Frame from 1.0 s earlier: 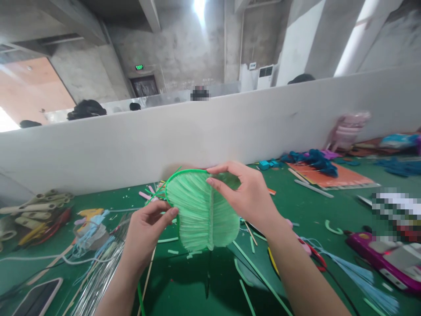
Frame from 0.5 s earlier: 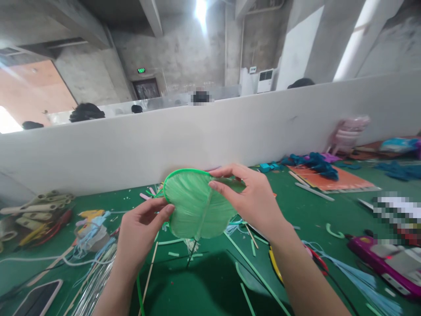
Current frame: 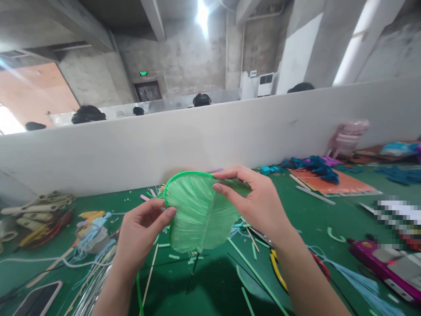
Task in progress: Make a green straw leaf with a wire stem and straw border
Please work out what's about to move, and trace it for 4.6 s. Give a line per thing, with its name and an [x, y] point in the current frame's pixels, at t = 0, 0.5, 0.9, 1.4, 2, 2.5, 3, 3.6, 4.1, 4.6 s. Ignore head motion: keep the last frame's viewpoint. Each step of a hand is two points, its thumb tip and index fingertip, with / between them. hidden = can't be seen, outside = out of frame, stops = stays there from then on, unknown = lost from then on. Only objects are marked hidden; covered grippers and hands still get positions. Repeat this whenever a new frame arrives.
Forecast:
left hand: [175, 208]/[171, 207] [171, 197]/[167, 193] [169, 198]/[162, 195] [168, 197]/[163, 200] [172, 194]/[167, 193] [171, 194]/[165, 189] [175, 192]/[169, 188] [176, 190]/[170, 177] [179, 195]/[170, 192] [182, 194]/[172, 196]
right hand: [215, 184]/[214, 179] [215, 186]/[213, 181] [215, 188]/[212, 183] [215, 189]/[212, 183] [216, 190]/[212, 185] [215, 190]/[212, 186] [215, 192]/[212, 188] [215, 195]/[213, 189] [216, 197]/[213, 191] [218, 196]/[215, 192]

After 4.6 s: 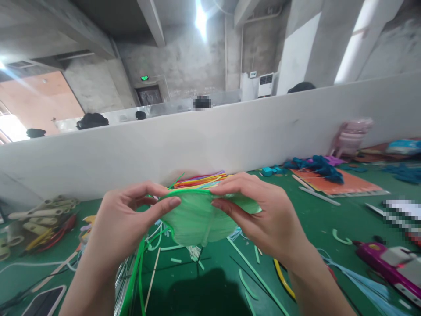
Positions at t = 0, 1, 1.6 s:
left hand: [180, 199]/[171, 200] [184, 203]/[176, 204] [190, 200]/[185, 198]

